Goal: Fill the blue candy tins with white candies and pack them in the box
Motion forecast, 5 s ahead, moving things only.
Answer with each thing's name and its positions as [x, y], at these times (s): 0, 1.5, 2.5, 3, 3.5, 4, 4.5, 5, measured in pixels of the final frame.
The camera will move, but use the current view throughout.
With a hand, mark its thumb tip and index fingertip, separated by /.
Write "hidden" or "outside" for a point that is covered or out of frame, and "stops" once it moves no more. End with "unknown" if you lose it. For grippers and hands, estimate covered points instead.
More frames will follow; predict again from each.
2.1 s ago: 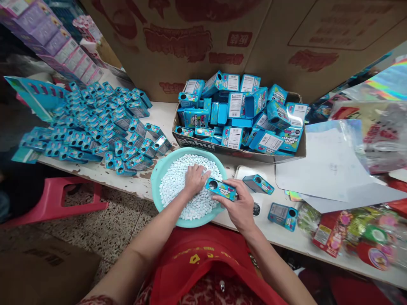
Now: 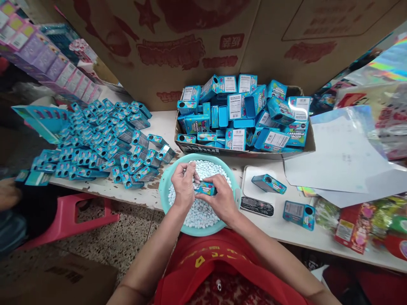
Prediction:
blue candy tin: [204, 188] [310, 226] [307, 225] [296, 220] [289, 207] [270, 179] stops
blue candy tin: [269, 184] [269, 184] [269, 184] [269, 184] [270, 171] [252, 190] [229, 196] [225, 195]
left hand: [195, 161]/[194, 171] [293, 152]/[281, 166] [214, 171]/[213, 172] [220, 185]/[217, 183] [276, 178]/[277, 169] [258, 191]/[250, 181] [206, 174]/[212, 183] [214, 188]/[215, 182]
right hand: [196, 190]/[202, 181] [323, 225]/[329, 221] [315, 225]/[321, 222] [306, 220]/[310, 216] [300, 206]/[303, 202] [262, 200]/[269, 182] [229, 206]/[234, 195] [222, 204]/[226, 193]

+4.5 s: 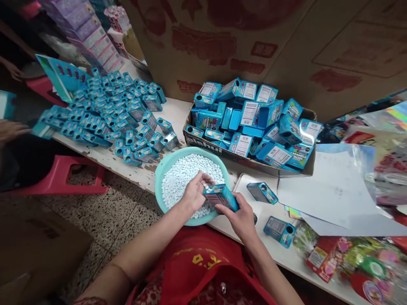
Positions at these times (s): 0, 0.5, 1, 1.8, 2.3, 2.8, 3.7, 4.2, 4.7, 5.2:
blue candy tin: [262, 192] [262, 192] [262, 192] [262, 192] [262, 192] [269, 192] [220, 191] [238, 195] [266, 196] [268, 196]
blue candy tin: [220, 196] [216, 192] [218, 188] [182, 137] [166, 114] stops
left hand: [205, 168]/[208, 178] [209, 182]/[211, 177] [198, 184]/[203, 167] unknown
right hand: [218, 203]/[224, 195] [212, 200]/[219, 191] [214, 196]/[219, 186] [314, 246]/[318, 249] [282, 210]/[290, 209] [268, 193]/[275, 191] [218, 196]/[224, 186] [236, 197]/[242, 190] [264, 197]/[269, 193] [305, 232]/[309, 228]

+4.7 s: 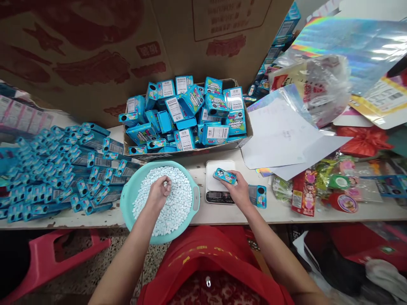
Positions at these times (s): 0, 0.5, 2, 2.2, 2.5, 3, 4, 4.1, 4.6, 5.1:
blue candy tin: [225, 176] [224, 176] [91, 237] [107, 218] [106, 212] [105, 204] stops
blue candy tin: [258, 196] [256, 195] hidden [244, 178] [207, 187] [188, 194] [175, 199] stops
left hand: [168, 176]/[168, 179] [186, 173]/[185, 174] [90, 238]/[93, 236] [104, 224]/[106, 222] [137, 201]/[139, 196] [158, 187]/[159, 193] [132, 189]/[138, 195] [132, 189]/[140, 195] [130, 189]/[136, 189] [129, 189]/[135, 188]
right hand: [223, 178]/[227, 171] [261, 192]/[265, 186] unknown

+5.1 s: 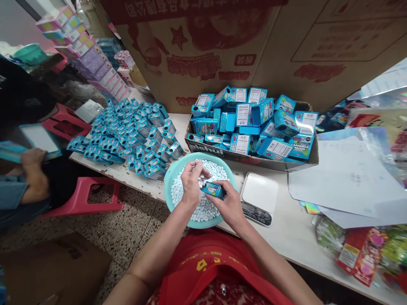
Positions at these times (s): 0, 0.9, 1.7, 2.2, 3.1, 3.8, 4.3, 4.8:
blue candy tin: [212, 190] [228, 188] [207, 189] [209, 184] [210, 185] [265, 186] [268, 187] [268, 187]
blue candy tin: [213, 138] [213, 138] [213, 138] [213, 138] [213, 138] [213, 138] [218, 135] [223, 201]
left hand: [201, 162]/[202, 165] [212, 182]/[212, 180] [195, 161]/[192, 163] [197, 157]/[197, 170] [199, 155]/[197, 163] [209, 145]/[211, 141] [214, 136]/[210, 136] [204, 174]/[202, 171]
right hand: [208, 193]/[212, 184] [226, 192]/[232, 183] [204, 191]/[207, 183] [207, 188]/[209, 181] [207, 188]/[211, 180] [264, 188]/[271, 184] [276, 192]/[294, 187] [217, 206]/[224, 197]

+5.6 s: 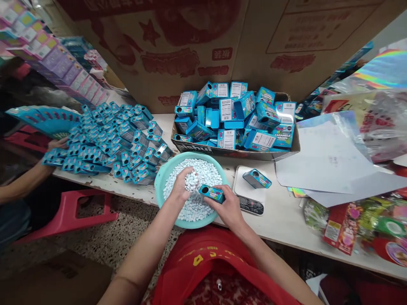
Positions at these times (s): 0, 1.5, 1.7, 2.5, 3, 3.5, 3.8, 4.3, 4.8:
blue candy tin: [211, 193] [202, 186] [203, 184] [201, 181] [216, 187] [199, 187] [199, 187] [202, 183] [205, 184]
left hand: [194, 168]/[192, 171] [190, 160]/[190, 166] [192, 160]/[192, 166] [184, 157]/[187, 160] [206, 177]/[203, 179] [186, 165]/[185, 170] [185, 162]/[184, 166] [193, 161]/[192, 164] [198, 160]/[197, 166]
right hand: [205, 197]/[211, 190] [197, 189]/[200, 180] [197, 189]/[201, 180] [197, 187]/[201, 177] [211, 193]/[217, 183] [197, 191]/[200, 183] [196, 190]/[198, 182] [200, 189]/[202, 181] [201, 187]/[202, 180]

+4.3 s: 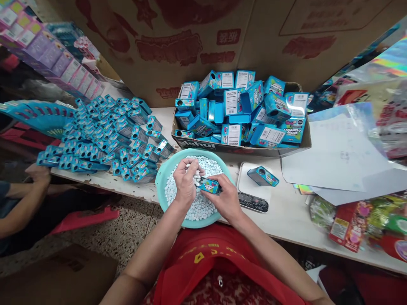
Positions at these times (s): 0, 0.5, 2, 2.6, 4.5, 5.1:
blue candy tin: [263, 176] [263, 176] [263, 176] [260, 178] [143, 187] [143, 187]
blue candy tin: [208, 185] [211, 186] [311, 205] [317, 206] [291, 192] [262, 180]
left hand: [197, 161]/[196, 164] [203, 160]/[201, 166] [205, 165]/[207, 169] [217, 159]/[218, 164] unknown
right hand: [204, 190]/[207, 182] [205, 188]/[207, 180] [303, 203]/[314, 205] [260, 179]/[266, 171] [285, 191]/[293, 188] [299, 193]/[303, 187]

